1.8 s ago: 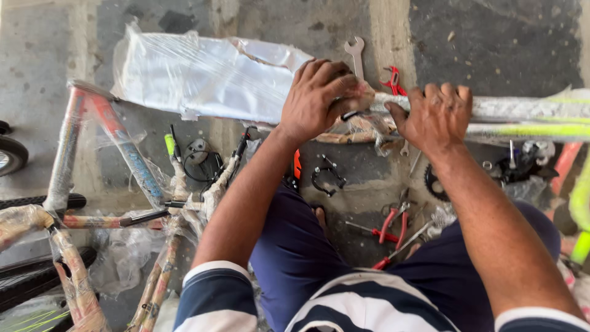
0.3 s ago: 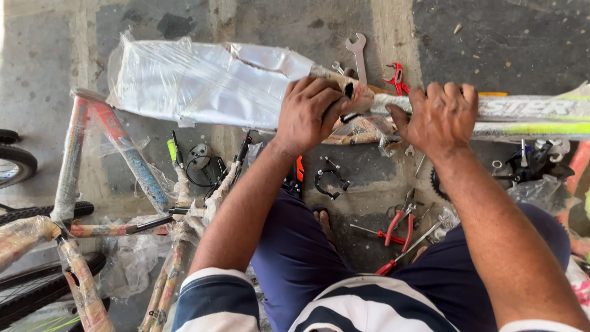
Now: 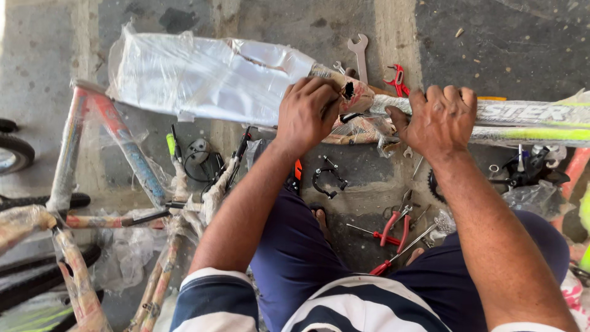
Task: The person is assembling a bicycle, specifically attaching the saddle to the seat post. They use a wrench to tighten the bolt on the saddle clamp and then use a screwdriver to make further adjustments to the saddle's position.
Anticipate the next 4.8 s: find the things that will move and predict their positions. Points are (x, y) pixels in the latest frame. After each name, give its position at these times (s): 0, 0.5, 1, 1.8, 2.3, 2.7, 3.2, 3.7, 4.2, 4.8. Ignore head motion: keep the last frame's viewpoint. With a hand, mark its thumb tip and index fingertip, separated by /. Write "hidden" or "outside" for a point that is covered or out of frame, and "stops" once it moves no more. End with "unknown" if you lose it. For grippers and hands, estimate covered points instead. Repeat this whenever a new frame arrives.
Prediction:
plastic-wrapped grey and neon bicycle frame: (387, 109) (385, 109) (384, 111) (373, 118) (377, 119) (381, 112) (380, 114) (370, 128) (377, 130) (378, 119)
black seat post clamp: (334, 94) (346, 91) (348, 90) (350, 92) (341, 98) (336, 92) (330, 86) (329, 100) (334, 100) (318, 81)
white plastic bag with red lettering: (579, 290) (579, 290) (579, 290) (579, 290) (579, 290) (579, 290) (579, 290) (579, 290) (579, 290) outside
left hand: (339, 103)/(334, 99) (340, 110)/(333, 95) (341, 106)/(343, 73) (350, 110)/(342, 92) (348, 121)/(344, 85) (355, 113)/(338, 89) (348, 116)/(332, 79) (344, 119)/(347, 90) (344, 118)/(350, 85) (322, 127)/(321, 98)
right hand: (390, 110)/(422, 100) (390, 111)/(416, 84) (388, 116)/(425, 99) (352, 113)/(355, 97) (343, 122)/(362, 110) (338, 122)/(357, 97) (378, 199)/(386, 184) (389, 225)/(395, 219) (360, 225)/(366, 211) (494, 302)/(497, 302)

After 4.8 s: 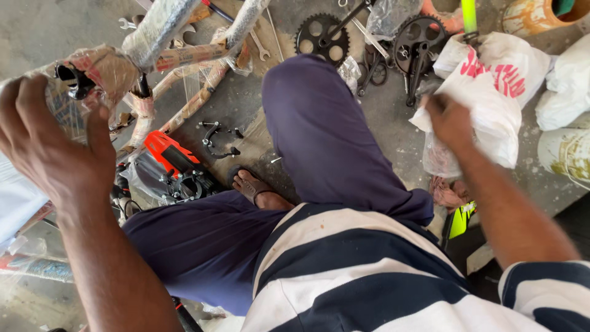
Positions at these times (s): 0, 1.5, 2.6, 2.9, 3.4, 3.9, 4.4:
plastic-wrapped grey and neon bicycle frame: (152, 51) (71, 53) (46, 100) stops
small metal clamp bolt with lever: hidden hidden (278, 88) (163, 145) (176, 128) (178, 128) (181, 134)
white plastic bag with red lettering: (479, 97) (439, 76) (415, 126) stops
left hand: (92, 120)/(47, 95) (12, 185)/outside (154, 167)/(124, 137) (169, 154)/(154, 136) (170, 136)/(165, 128) (172, 137)/(166, 130) (182, 144)/(153, 120)
right hand: (421, 102)/(425, 99) (430, 108)/(431, 103) (288, 94)/(279, 85) (176, 126)/(172, 116) (183, 117)/(175, 110) (180, 107)/(181, 112) (192, 120)/(188, 113)

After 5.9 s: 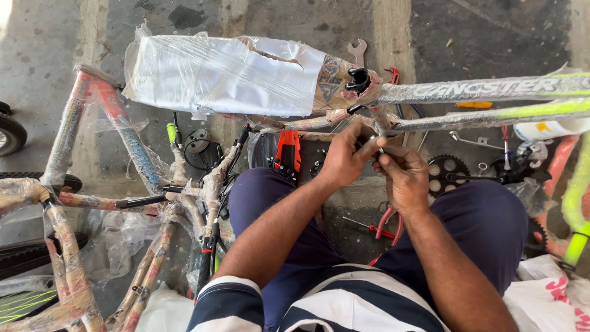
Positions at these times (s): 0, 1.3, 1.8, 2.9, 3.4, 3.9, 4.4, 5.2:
small metal clamp bolt with lever: (373, 143) (354, 51) (368, 71) (363, 79) (366, 77) (363, 75) (364, 79) (350, 98)
left hand: (382, 142)/(371, 141) (362, 57)/(354, 48) (370, 66)/(361, 62) (355, 76)/(363, 74) (362, 73)/(364, 71) (359, 70)/(365, 72) (348, 87)/(363, 73) (350, 108)/(358, 75)
right hand: (385, 159)/(384, 152) (373, 76)/(377, 74) (373, 74)/(377, 72) (373, 76)/(378, 72) (374, 76)/(378, 71) (372, 75)/(378, 70) (373, 78)/(378, 73) (379, 92)/(384, 88)

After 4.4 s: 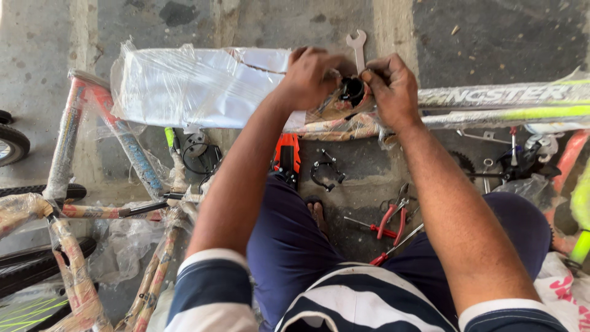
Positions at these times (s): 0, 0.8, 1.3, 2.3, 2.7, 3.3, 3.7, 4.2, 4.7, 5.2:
small metal clamp bolt with lever: (355, 76) (341, 96) hidden hidden hidden hidden hidden hidden hidden hidden
left hand: (338, 85)/(352, 69) (340, 107)/(348, 71) (332, 100)/(349, 70) (326, 99)/(348, 71) (328, 100)/(347, 70) (328, 99)/(347, 70) (328, 100)/(347, 71) (331, 100)/(347, 70) stops
right hand: (365, 73)/(370, 68) (369, 90)/(375, 86) (337, 110)/(343, 110) (342, 113)/(349, 108) (343, 112)/(354, 107) (341, 115)/(346, 106) stops

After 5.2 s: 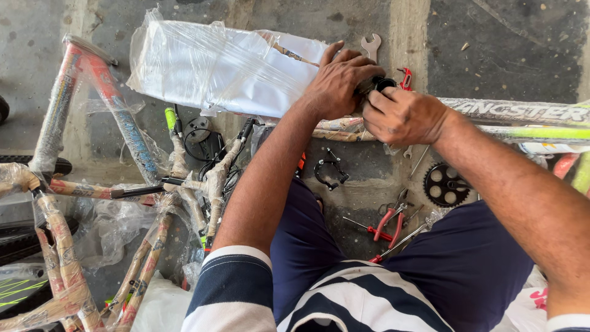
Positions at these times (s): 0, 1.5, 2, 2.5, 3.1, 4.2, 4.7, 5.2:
plastic-wrapped grey and neon bicycle frame: (417, 111) (408, 114) (412, 121) (416, 128) (395, 112) (405, 125) (390, 112) (372, 105)
black seat post clamp: (384, 86) (379, 91) (380, 94) (381, 99) (347, 87) (360, 103) (341, 91) (318, 78)
black crankset with chain guard: hidden hidden hidden hidden (495, 248) (495, 248) (495, 248) (452, 257)

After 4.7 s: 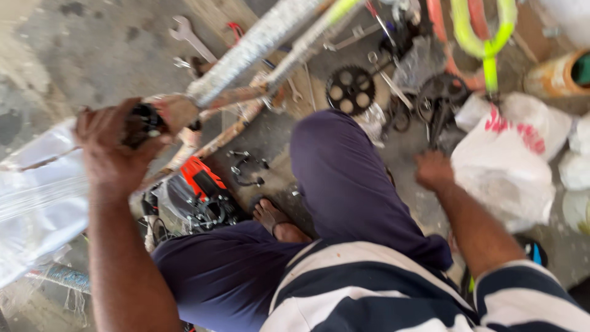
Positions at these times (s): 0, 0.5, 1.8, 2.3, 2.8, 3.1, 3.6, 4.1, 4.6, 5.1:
plastic-wrapped grey and neon bicycle frame: (214, 92) (204, 96) (214, 109) (218, 119) (175, 97) (151, 85) (198, 83) (199, 92) (199, 91) (216, 71)
black seat post clamp: (146, 122) (117, 130) (142, 133) (136, 163) (125, 142) (119, 130) (111, 113) (112, 131) (108, 124) (140, 91)
white plastic bag with red lettering: (507, 161) (507, 161) (507, 161) (507, 161) (507, 161) (507, 161) (505, 163) (489, 158) stops
black crankset with chain guard: (442, 99) (420, 139) hidden (419, 157) stops
small clear plastic bag of dark parts: (415, 63) (415, 63) (415, 63) (415, 63) (415, 63) (415, 63) (415, 63) (415, 63) (421, 47) (436, 89)
left hand: (175, 143)/(136, 111) (145, 146)/(118, 119) (164, 162)/(128, 124) (164, 178)/(127, 144) unknown
right hand: (418, 170)/(415, 157) (444, 204)/(441, 188) (440, 129)/(449, 119) (429, 125)/(436, 109) (355, 236)/(357, 230) (373, 226)/(377, 216) (454, 181)/(480, 182) (396, 132)/(405, 114) (404, 100)/(415, 88) (446, 91)/(450, 86)

